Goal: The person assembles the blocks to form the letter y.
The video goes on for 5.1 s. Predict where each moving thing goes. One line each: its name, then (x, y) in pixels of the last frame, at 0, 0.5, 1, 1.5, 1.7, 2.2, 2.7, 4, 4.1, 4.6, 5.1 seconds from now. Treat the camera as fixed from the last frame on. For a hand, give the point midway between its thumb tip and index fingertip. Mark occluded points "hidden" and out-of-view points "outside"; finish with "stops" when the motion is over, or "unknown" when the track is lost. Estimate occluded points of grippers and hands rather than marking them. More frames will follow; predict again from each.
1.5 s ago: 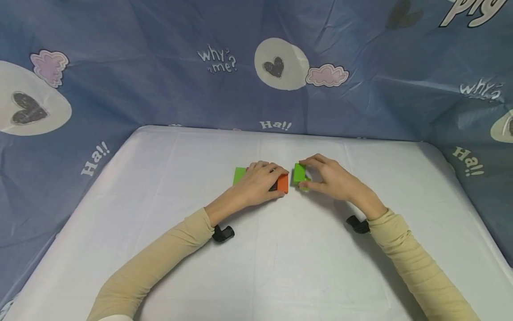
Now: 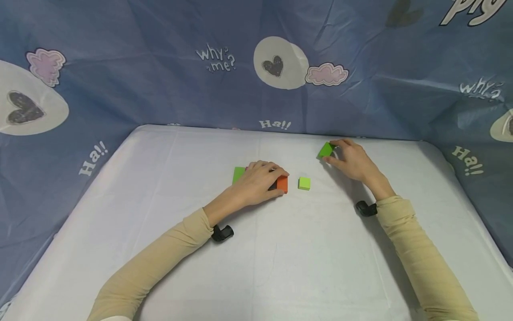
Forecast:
orange rectangular block: (282, 184) (282, 184) (282, 184) (282, 184) (282, 184) (282, 183) (283, 182) (296, 180) (297, 179) (306, 173) (315, 169)

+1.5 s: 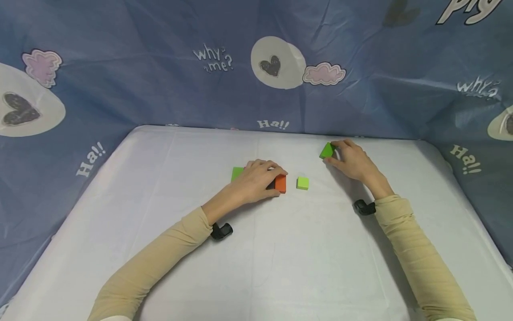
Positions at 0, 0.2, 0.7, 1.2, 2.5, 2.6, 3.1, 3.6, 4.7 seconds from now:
orange rectangular block: (281, 184) (281, 184) (280, 183) (281, 182) (294, 180) (295, 179) (304, 173) (313, 169) (319, 167)
left hand: (279, 184) (278, 183) (278, 183) (280, 183) (292, 181) (293, 180) (302, 172) (311, 170) (316, 168)

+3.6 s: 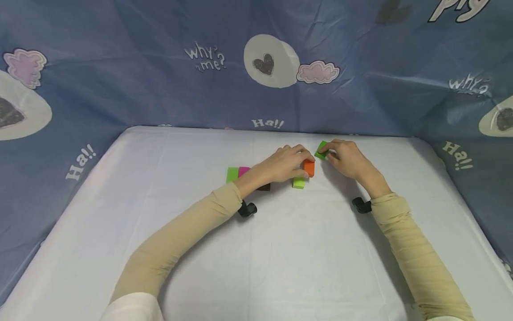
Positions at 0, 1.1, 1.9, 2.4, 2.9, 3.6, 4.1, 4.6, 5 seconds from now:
left hand: (306, 169) (311, 167) (313, 170) (313, 170) (306, 167) (301, 170) (298, 178) (296, 183) (295, 183)
right hand: (320, 152) (319, 154) (319, 154) (317, 155) (315, 157) (312, 159) stops

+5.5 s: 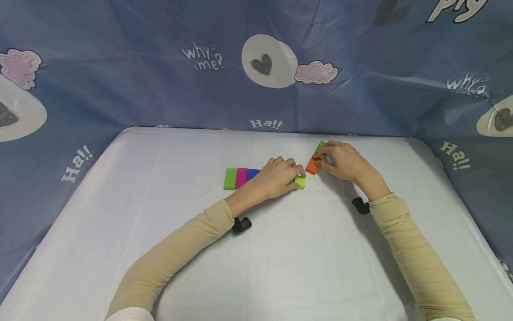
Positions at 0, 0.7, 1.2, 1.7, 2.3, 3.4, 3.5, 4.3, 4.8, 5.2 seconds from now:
left hand: (296, 183) (304, 181) (304, 182) (303, 184) (305, 183) (291, 173) (287, 171) (262, 167) (261, 176) (262, 179)

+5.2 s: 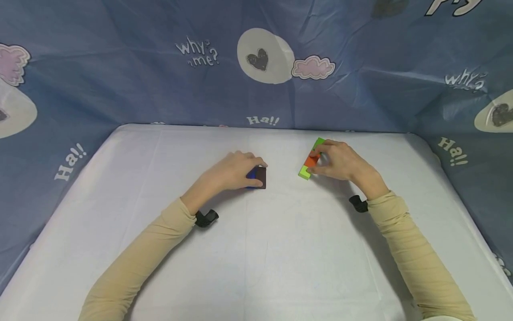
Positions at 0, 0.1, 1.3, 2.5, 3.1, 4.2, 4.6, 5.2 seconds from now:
dark brown rectangular block: (261, 177) (261, 177) (262, 177) (282, 160) (293, 160) stops
left hand: (259, 176) (259, 177) (259, 178) (279, 160) (288, 160) stops

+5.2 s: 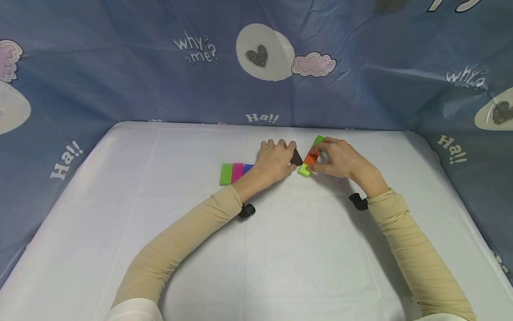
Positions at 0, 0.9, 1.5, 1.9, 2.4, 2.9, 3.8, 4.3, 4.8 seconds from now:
blue rectangular block: (248, 168) (248, 168) (248, 168) (248, 168) (245, 177) (247, 178) (250, 175) (255, 166) (263, 152)
left hand: (288, 159) (287, 157) (268, 160) (250, 168) (248, 178) (245, 177) (250, 174) (254, 166) (262, 153)

